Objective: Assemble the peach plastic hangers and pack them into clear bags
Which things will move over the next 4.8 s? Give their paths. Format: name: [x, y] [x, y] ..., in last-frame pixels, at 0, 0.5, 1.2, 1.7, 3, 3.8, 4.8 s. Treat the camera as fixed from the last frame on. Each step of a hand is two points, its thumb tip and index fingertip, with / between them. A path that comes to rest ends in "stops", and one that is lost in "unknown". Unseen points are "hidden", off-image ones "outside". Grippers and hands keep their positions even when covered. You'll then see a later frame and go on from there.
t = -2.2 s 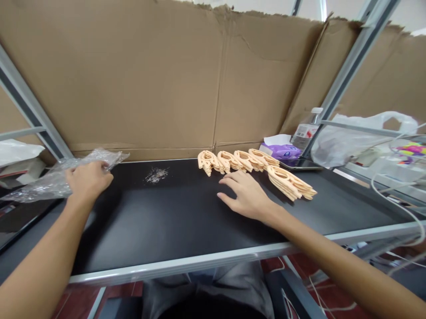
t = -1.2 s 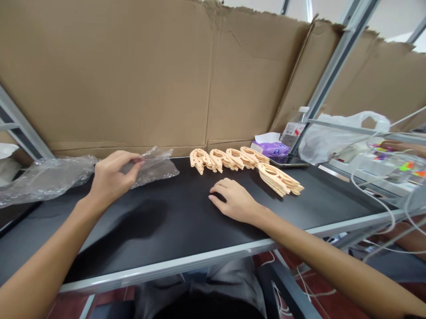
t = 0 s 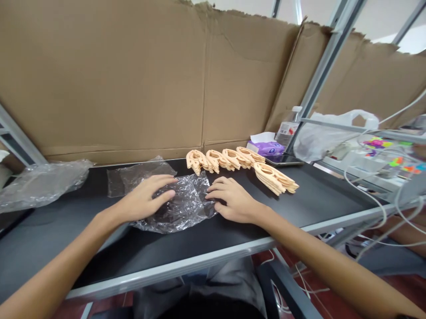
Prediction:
clear plastic bag: [178, 203] [198, 203] [194, 204] [191, 207] [196, 208] [193, 206] [196, 198]
left hand: [173, 192]/[175, 181] [179, 223]/[182, 184] [177, 227]/[176, 180] [175, 224]/[175, 181] [165, 230]/[172, 184] [166, 231]/[173, 185] [167, 220]/[171, 183]
right hand: [216, 202]/[205, 201] [226, 203]/[227, 203] [226, 217]/[212, 188] [221, 222]/[205, 203] [194, 229]/[182, 209] [185, 229]/[172, 195] [272, 179]/[277, 171]

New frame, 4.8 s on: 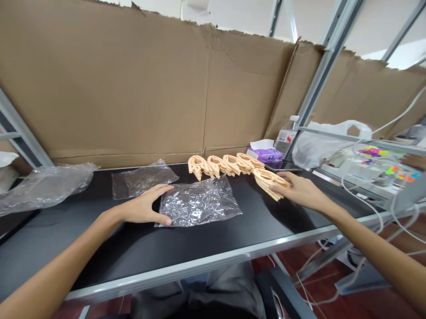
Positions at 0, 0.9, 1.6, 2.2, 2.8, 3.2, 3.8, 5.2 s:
peach folding hanger: [272, 179] [215, 205] [183, 215] stops
peach folding hanger: hidden [273, 183] [273, 183] [273, 184] [250, 190] [213, 193] [201, 193] [188, 192]
right hand: [272, 185]/[276, 176] [230, 216]/[222, 195] [207, 215]/[199, 198] [275, 192]/[280, 178] [265, 201]/[263, 180] [226, 204]/[221, 183] [221, 204]/[223, 200] [206, 196]/[207, 197]

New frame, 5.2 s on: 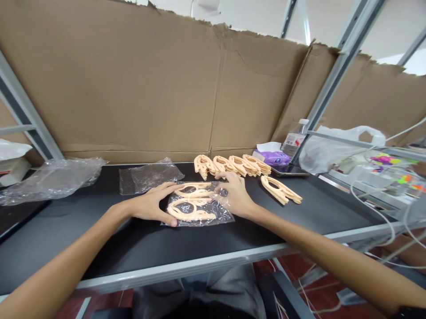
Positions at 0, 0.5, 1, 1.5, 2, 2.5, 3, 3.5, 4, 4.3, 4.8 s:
peach folding hanger: [281, 188] [281, 188] [280, 185] [244, 194] [209, 206] [205, 206] [194, 208] stops
peach folding hanger: hidden hidden hidden hidden [281, 189] [281, 189] [281, 189] [278, 188] [262, 185] [238, 192] [209, 188]
right hand: [213, 195]/[213, 196] [249, 183]/[248, 181] [279, 190]/[282, 177] [254, 207]/[242, 183] [230, 205]/[217, 187] [222, 199]/[220, 198] [222, 201]/[219, 198] [270, 193]/[273, 180] [269, 197]/[265, 179] [247, 202]/[241, 182] [218, 197]/[216, 179]

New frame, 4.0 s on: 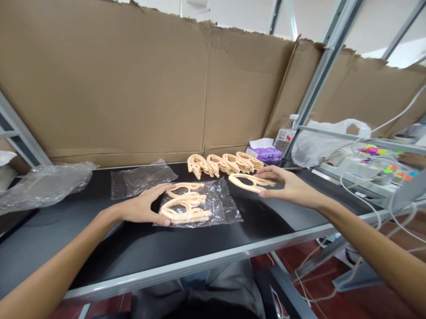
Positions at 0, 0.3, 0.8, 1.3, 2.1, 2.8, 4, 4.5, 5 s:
clear plastic bag: [200, 204] [200, 204] [197, 203] [196, 204] [195, 202] [195, 202] [193, 203] [193, 218] [187, 223]
peach folding hanger: [184, 214] [184, 214] [184, 214] [184, 214] [184, 214] [184, 214] [184, 214] [180, 218] [175, 223]
peach folding hanger: [186, 190] [186, 190] [186, 190] [186, 190] [186, 190] [186, 190] [186, 190] [190, 194] [199, 207]
peach folding hanger: [186, 209] [186, 209] [186, 209] [186, 209] [186, 209] [186, 209] [186, 209] [170, 210] [175, 219]
peach folding hanger: [252, 183] [227, 191] [199, 188] [193, 189] [188, 186] [185, 188] [186, 188] [189, 190] [199, 202]
left hand: [170, 224]/[173, 186] [170, 224]/[172, 184] [170, 225]/[171, 183] [170, 225]/[174, 183] [170, 228]/[178, 189] [172, 217]/[176, 185] [173, 205]/[181, 191] [199, 260]/[207, 213] [180, 261]/[186, 269]
right hand: [260, 194]/[256, 176] [238, 200]/[232, 181] [210, 196]/[208, 179] [213, 196]/[212, 193] [202, 188]/[205, 188] [203, 195]/[203, 193] [231, 204]/[224, 205] [237, 208]/[223, 196] [226, 225]/[230, 228]

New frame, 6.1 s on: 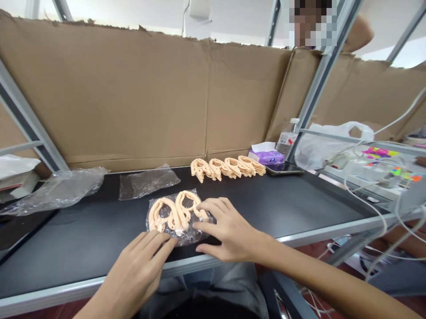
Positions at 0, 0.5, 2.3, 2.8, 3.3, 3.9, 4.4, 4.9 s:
clear plastic bag: [178, 219] [176, 217] hidden [118, 202] [141, 183] stops
clear plastic bag: [148, 182] [148, 182] [165, 194] [188, 218] [206, 211] [187, 228] [183, 214] [184, 218]
peach folding hanger: [164, 219] [163, 219] hidden hidden [127, 184] stops
peach folding hanger: [190, 208] [189, 207] hidden [128, 204] [152, 184] stops
peach folding hanger: [164, 215] [164, 215] hidden [105, 198] [128, 181] stops
peach folding hanger: [191, 205] [190, 203] hidden [128, 200] [152, 181] stops
left hand: [156, 251]/[179, 242] [153, 247]/[166, 241] unknown
right hand: [199, 245]/[196, 227] [204, 224]/[203, 225] [169, 214]/[175, 206] [213, 235]/[207, 241] [221, 227]/[207, 226] [205, 219]/[194, 221] [206, 229]/[192, 228] [208, 218]/[205, 217]

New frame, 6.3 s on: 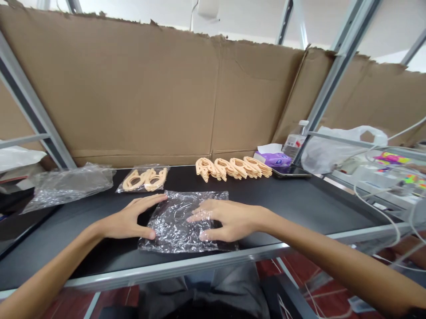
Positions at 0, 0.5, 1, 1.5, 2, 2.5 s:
right hand: [202, 240]/[185, 220] [181, 245]/[168, 204] [171, 235]/[161, 219] [168, 234]/[156, 213] [226, 180]/[221, 183] [191, 173]/[201, 162]

